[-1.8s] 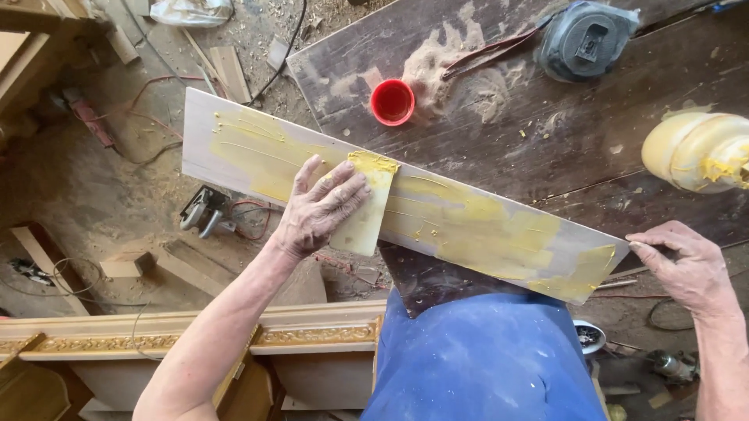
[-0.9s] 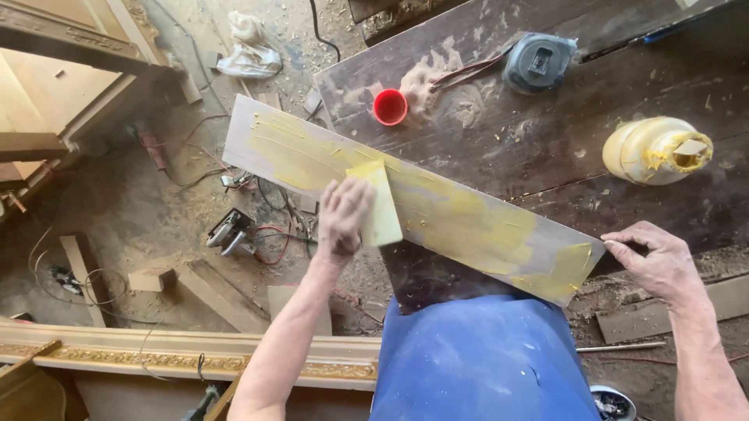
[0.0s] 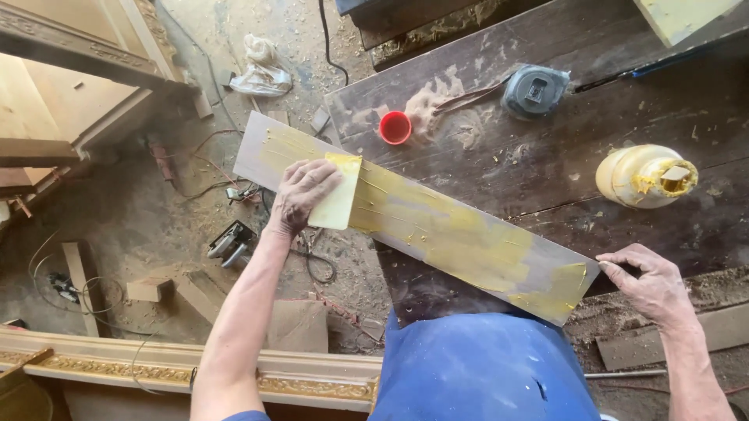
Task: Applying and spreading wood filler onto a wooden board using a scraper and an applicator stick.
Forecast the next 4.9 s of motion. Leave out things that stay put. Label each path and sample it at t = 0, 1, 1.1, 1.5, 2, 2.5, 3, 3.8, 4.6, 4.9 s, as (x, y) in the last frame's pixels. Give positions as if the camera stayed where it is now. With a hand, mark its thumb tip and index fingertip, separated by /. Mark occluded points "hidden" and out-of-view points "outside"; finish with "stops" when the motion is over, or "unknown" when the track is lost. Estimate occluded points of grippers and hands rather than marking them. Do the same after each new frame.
pale yellow plastic scraper: (335, 192) (329, 195) (310, 184) (330, 228) (372, 247) (496, 294) (566, 346) (465, 283) (369, 176) (420, 206)
long wooden board coated with yellow filler: (412, 219) (412, 214) (410, 215) (427, 222) (430, 227) (432, 226) (429, 222) (475, 241) (488, 237) (495, 237)
left hand: (329, 187)/(339, 174) (342, 192)/(351, 195) (323, 195)/(324, 201) (354, 242)/(362, 251) (393, 263)/(380, 265) (528, 296)/(503, 306) (549, 341)/(557, 329) (488, 300)/(476, 296) (388, 198)/(385, 194) (426, 224)/(425, 224)
right hand: (602, 268)/(599, 261) (601, 263)/(598, 252) (586, 275)/(593, 243) (547, 328)/(566, 256) (553, 324)/(566, 258) (578, 319)/(582, 264) (579, 329)/(583, 266) (640, 351)/(658, 280) (622, 340)/(646, 263) (623, 337)/(653, 257)

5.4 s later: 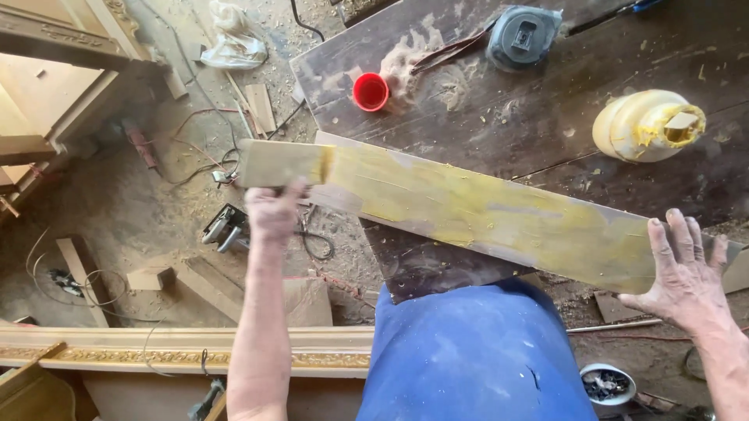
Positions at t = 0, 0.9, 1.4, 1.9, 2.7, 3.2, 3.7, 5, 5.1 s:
pale yellow plastic scraper: (284, 164) (277, 177) (268, 177) (334, 210) (400, 223) (473, 218) (468, 239) (421, 248) (467, 261)
left hand: (307, 175)/(294, 161) (297, 187)/(282, 181) (294, 185)/(283, 178) (353, 222)/(341, 212) (438, 239)/(394, 218) (496, 233)/(479, 233) (483, 250)/(472, 247) (431, 251)/(422, 241) (451, 257)/(442, 244)
right hand: (625, 308)/(655, 222) (625, 308)/(653, 221) (627, 312)/(650, 221) (626, 311)/(655, 224) (638, 313)/(694, 230) (653, 312)/(709, 241) (654, 312)/(707, 242) (661, 316)/(703, 239) (661, 317)/(703, 240)

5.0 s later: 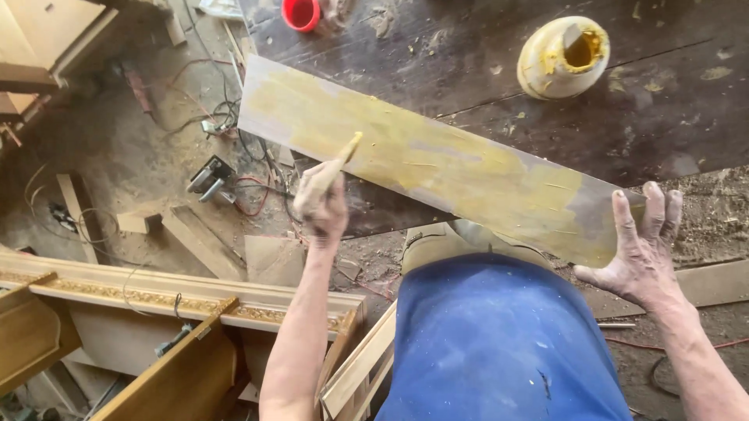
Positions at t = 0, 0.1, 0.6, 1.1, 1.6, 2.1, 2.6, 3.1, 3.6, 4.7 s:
pale yellow plastic scraper: (331, 173) (377, 192) (307, 154) (410, 178) (294, 159) (263, 169) (301, 149) (355, 179) (372, 174) (384, 171)
left hand: (340, 176)/(335, 167) (359, 185)/(354, 173) (330, 167)/(320, 174) (420, 198)/(412, 195) (300, 164)/(275, 158) (283, 172)/(281, 192) (326, 165)/(323, 167) (356, 175)/(348, 159) (367, 173)/(357, 166) (380, 187)/(372, 166)

